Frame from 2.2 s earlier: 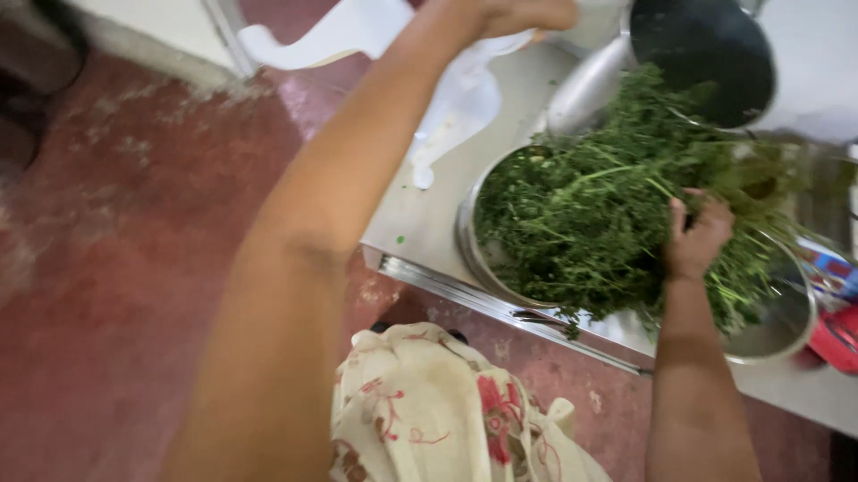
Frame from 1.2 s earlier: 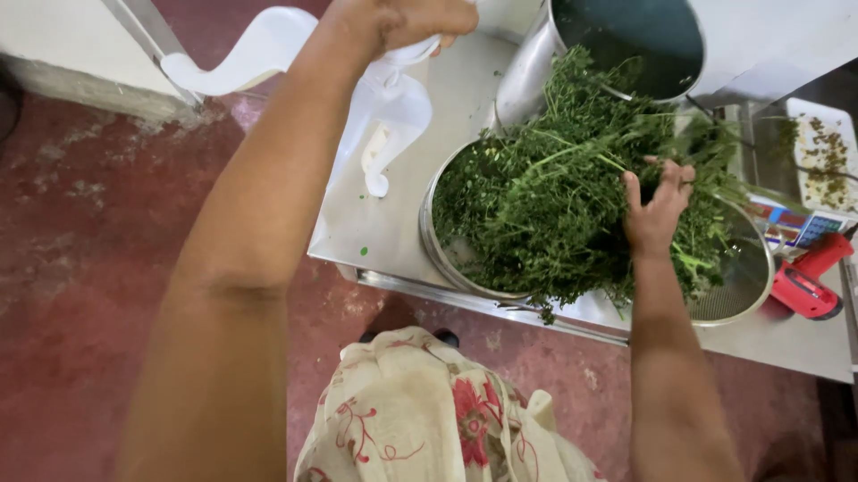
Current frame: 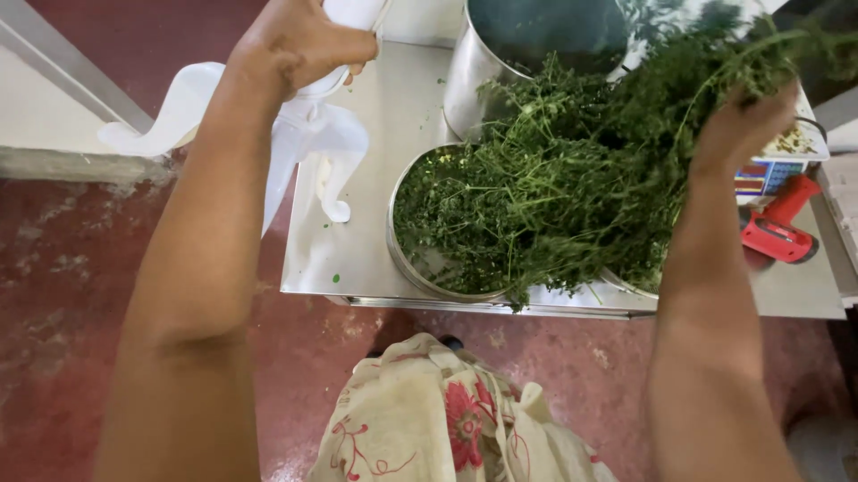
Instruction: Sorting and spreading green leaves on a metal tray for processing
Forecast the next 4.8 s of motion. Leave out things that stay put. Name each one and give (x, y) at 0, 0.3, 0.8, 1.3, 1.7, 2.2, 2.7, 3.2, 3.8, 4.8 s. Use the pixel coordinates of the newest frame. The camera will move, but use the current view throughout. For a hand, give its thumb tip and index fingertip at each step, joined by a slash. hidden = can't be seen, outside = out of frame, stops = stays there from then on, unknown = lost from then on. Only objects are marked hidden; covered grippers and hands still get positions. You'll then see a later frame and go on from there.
white pedestal fan stand: (311, 91) (316, 87) (318, 91) (335, 83) (311, 70) (302, 59) (315, 72) (305, 67) (308, 84) (311, 80)
bunch of green leafy stems: (630, 154) (600, 152) (603, 174) (603, 174) (603, 174) (603, 174) (603, 174) (593, 173) (577, 171) (568, 171)
left hand: (350, 61)/(334, 68) (351, 54)/(359, 29) (360, 59)/(358, 45) (382, 59)/(381, 45) (358, 52)/(350, 35) (335, 43)/(334, 22) (344, 56)/(337, 39) (341, 56)/(336, 30) (354, 69)/(341, 44) (352, 69)/(344, 44)
right hand: (741, 80)/(749, 69) (685, 76)/(726, 58) (684, 122)/(726, 108) (486, 127)/(490, 94) (366, 20)/(376, 31) (273, 403)/(275, 397) (312, 400)/(305, 393) (594, 258)/(634, 181) (630, 157)/(646, 134) (635, 160)/(643, 142)

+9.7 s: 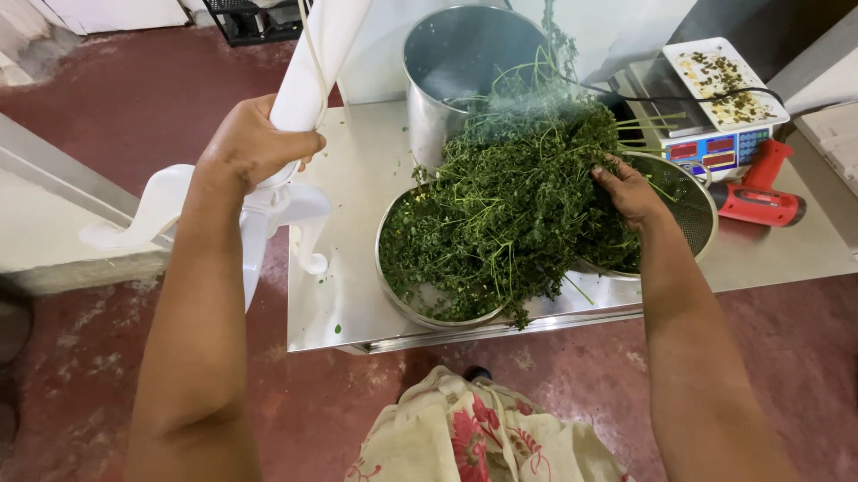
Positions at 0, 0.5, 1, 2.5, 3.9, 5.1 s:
bunch of green leafy stems: (528, 187) (532, 188) (528, 191) (608, 115) (551, 152) (571, 152)
left hand: (309, 146)/(306, 123) (310, 146)/(307, 123) (313, 140)/(310, 132) (295, 139)/(288, 132) (292, 137)/(287, 126) (293, 139)/(282, 140)
right hand: (595, 163)/(599, 155) (578, 179)/(591, 157) (537, 199)/(565, 164) (698, 78)/(724, 72) (547, 187)/(532, 162) (577, 222)/(555, 210)

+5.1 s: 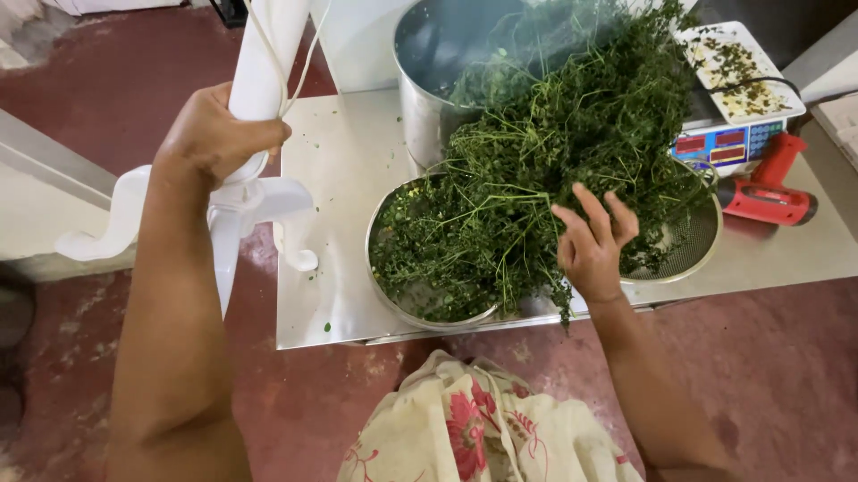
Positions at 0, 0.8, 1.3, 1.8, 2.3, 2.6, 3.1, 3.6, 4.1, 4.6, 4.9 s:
bunch of green leafy stems: (574, 150) (573, 131) (604, 134) (606, 133) (579, 142) (569, 148) stops
right hand: (578, 224)/(555, 211) (545, 177)/(540, 168) (598, 187)/(597, 188) (599, 182)/(597, 183) (534, 210)/(550, 188) (503, 250)/(513, 243) (461, 285)/(463, 282) stops

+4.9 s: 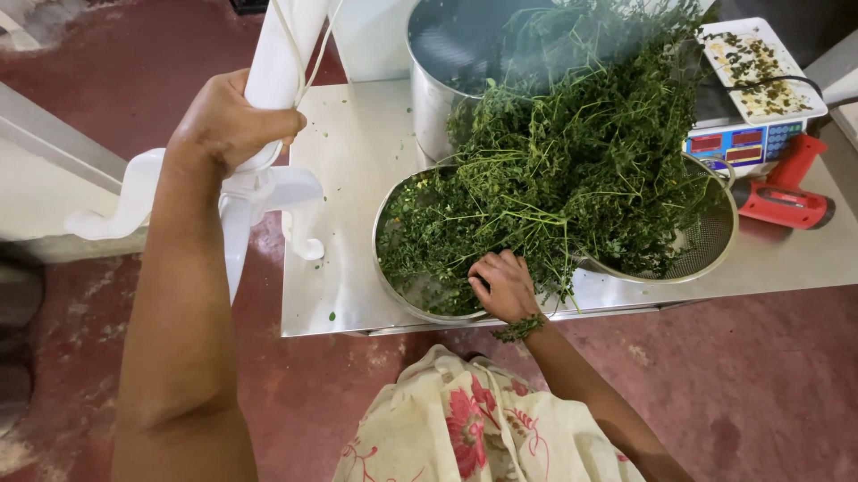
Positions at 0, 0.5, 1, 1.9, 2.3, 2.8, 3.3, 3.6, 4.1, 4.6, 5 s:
bunch of green leafy stems: (585, 139) (585, 139) (585, 139) (583, 140) (581, 141) (595, 134) (612, 143) stops
right hand: (470, 277)/(473, 276) (469, 278)/(472, 276) (470, 278)/(472, 277) (485, 221)/(492, 182) (487, 212)/(491, 191) (545, 189)/(540, 174) (609, 204)/(611, 183) (635, 208)/(638, 185) stops

